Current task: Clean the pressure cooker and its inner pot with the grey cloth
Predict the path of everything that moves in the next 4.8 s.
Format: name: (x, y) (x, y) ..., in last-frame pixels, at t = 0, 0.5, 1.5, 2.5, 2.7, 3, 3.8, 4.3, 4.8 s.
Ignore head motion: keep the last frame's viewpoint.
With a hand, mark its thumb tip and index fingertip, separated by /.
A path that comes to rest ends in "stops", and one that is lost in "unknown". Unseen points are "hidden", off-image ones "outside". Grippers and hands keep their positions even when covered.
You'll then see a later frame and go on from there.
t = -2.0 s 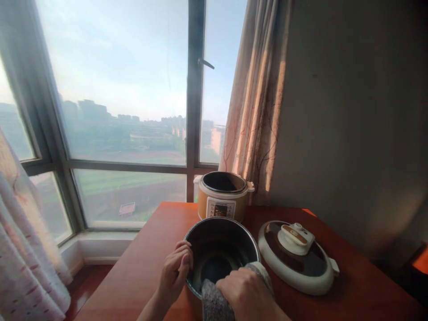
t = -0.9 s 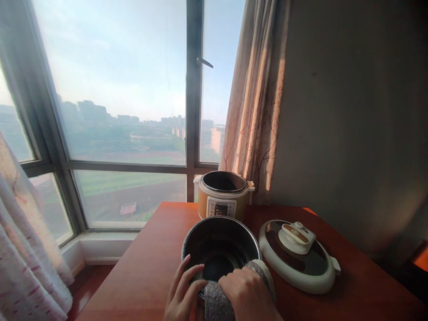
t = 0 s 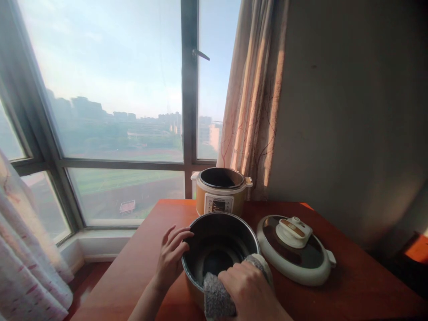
dark metal inner pot: (219, 256) (218, 256) (219, 256) (216, 255) (217, 255) (219, 255) (221, 253) (222, 251) (226, 249)
left hand: (185, 247)/(188, 255) (181, 248)/(192, 246) (183, 262)/(188, 270) (195, 298)/(209, 280) (197, 293)/(208, 282) (191, 282)/(201, 282) (189, 239)/(194, 239) (186, 266)/(203, 253) (201, 279)/(211, 275)
right hand: (217, 319)/(223, 292) outside/(223, 294) outside/(225, 295) (212, 315)/(219, 294) (215, 312)/(219, 293) (214, 319)/(220, 295) (219, 303)/(224, 287) stops

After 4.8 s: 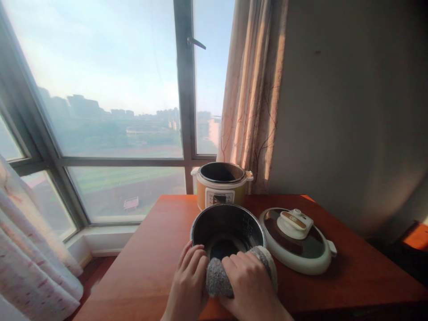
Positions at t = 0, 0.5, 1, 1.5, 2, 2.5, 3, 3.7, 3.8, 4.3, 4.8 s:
dark metal inner pot: (227, 243) (227, 248) (222, 247) (221, 246) (223, 247) (219, 249) (221, 249) (222, 249) (223, 249) (217, 249) (218, 250)
left hand: (203, 272)/(212, 268) (190, 244)/(197, 250) (191, 233)/(194, 238) (192, 267)/(202, 261) (190, 265)/(198, 271) (189, 235)/(191, 240) (184, 259)/(198, 255) (194, 272)/(202, 276) (190, 264)/(196, 269) (192, 234)/(192, 236) (182, 264)/(195, 251)
right hand: (219, 293)/(224, 277) (230, 301)/(234, 283) (229, 303)/(231, 280) (226, 299)/(230, 279) (222, 309)/(226, 285) (224, 304)/(228, 285) (227, 302)/(228, 284) (225, 309)/(230, 285) (228, 309)/(232, 284) (225, 301)/(228, 281) (228, 304)/(230, 284)

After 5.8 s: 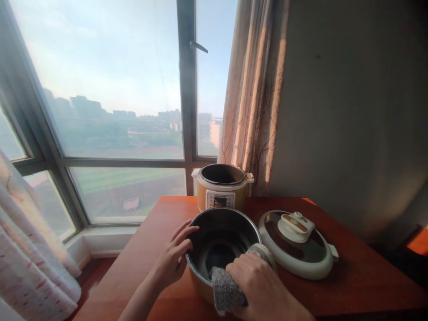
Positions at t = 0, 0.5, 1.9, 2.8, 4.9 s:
grey cloth: (236, 281) (232, 284) (234, 279) (255, 267) (238, 238)
left hand: (186, 250)/(192, 255) (187, 238)/(194, 233) (187, 231)/(187, 243) (260, 277)/(252, 254) (248, 240)/(251, 235)
right hand: (229, 313)/(231, 285) (227, 315)/(230, 289) (231, 310)/(235, 284) (277, 255)/(258, 250) (257, 243)/(251, 237)

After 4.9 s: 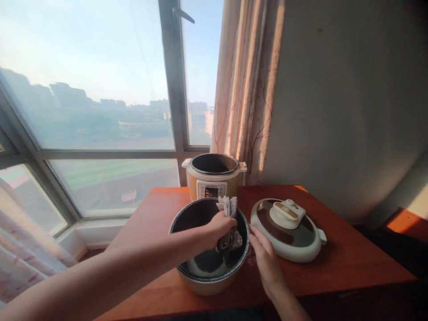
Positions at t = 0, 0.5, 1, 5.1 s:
dark metal inner pot: (209, 247) (211, 247) (212, 247) (218, 250)
grey cloth: (228, 227) (225, 233) (222, 238) (228, 252)
right hand: (246, 232)/(242, 226) (249, 229)/(246, 223) (248, 230)/(245, 224) (259, 234)/(256, 226)

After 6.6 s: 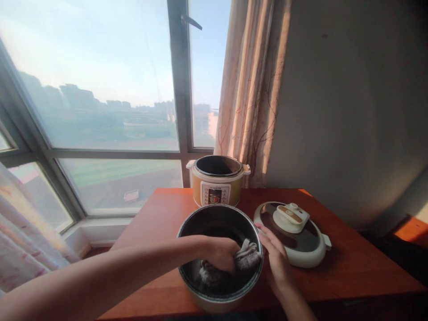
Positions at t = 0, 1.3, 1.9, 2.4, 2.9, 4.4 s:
dark metal inner pot: (220, 257) (220, 253) (219, 253) (222, 249) (222, 249) (218, 246)
grey cloth: (235, 261) (226, 269) (227, 239) hidden hidden (232, 251)
left hand: (231, 276)/(234, 275) (211, 278)/(216, 273) (240, 241)/(240, 240) unknown
right hand: (259, 232)/(255, 224) (265, 231)/(265, 222) (257, 257)/(262, 240) (263, 237)/(267, 224) (264, 235)/(263, 224) (258, 235)/(258, 227)

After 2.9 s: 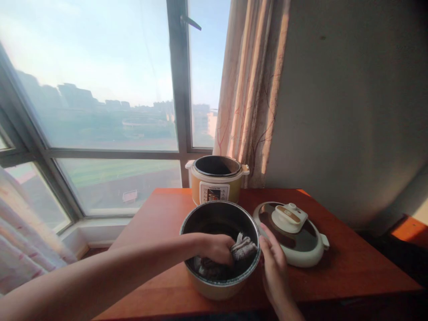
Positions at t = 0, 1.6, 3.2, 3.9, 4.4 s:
grey cloth: hidden (230, 252) (229, 248) (236, 254) (224, 263)
right hand: (262, 235)/(262, 225) (257, 235)/(257, 228) (256, 228)/(253, 220) (257, 226)/(254, 218) (246, 212)/(244, 209)

